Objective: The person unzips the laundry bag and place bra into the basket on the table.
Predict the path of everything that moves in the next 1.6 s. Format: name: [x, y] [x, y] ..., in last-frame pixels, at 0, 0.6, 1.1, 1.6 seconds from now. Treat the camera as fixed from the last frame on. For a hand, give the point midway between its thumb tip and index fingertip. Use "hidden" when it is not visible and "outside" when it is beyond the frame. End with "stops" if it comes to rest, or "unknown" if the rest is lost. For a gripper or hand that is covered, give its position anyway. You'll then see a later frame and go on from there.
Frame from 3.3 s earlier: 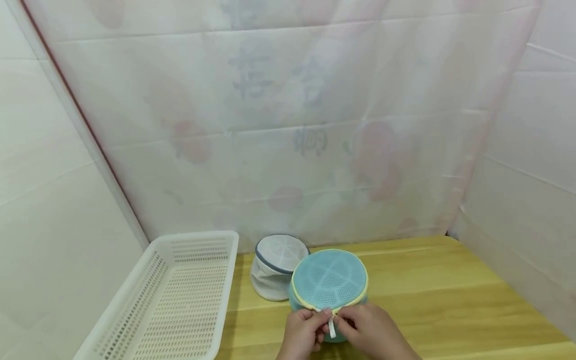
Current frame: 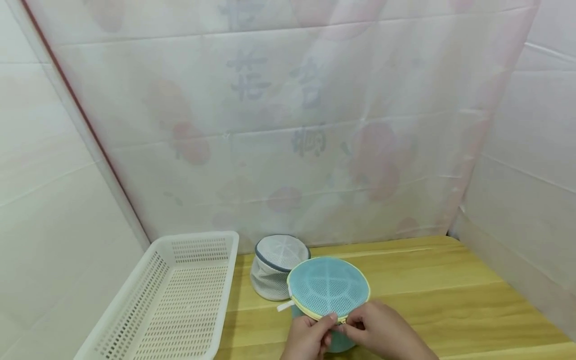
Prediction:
right hand: [356, 337] [373, 334] [374, 332] [359, 341]

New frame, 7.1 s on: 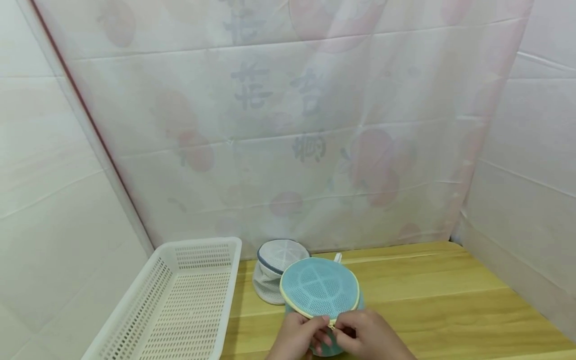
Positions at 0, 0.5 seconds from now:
left hand: [340, 327] [324, 317]

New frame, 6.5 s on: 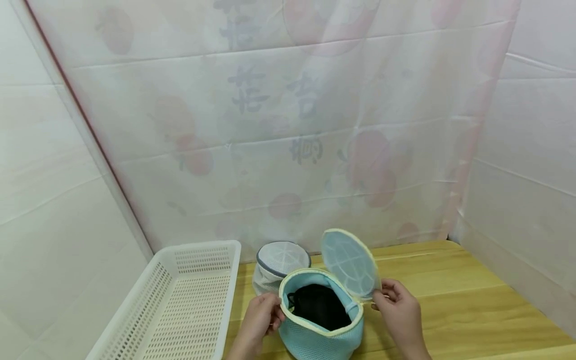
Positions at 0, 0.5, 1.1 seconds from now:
right hand: [385, 288] [383, 304] [363, 305]

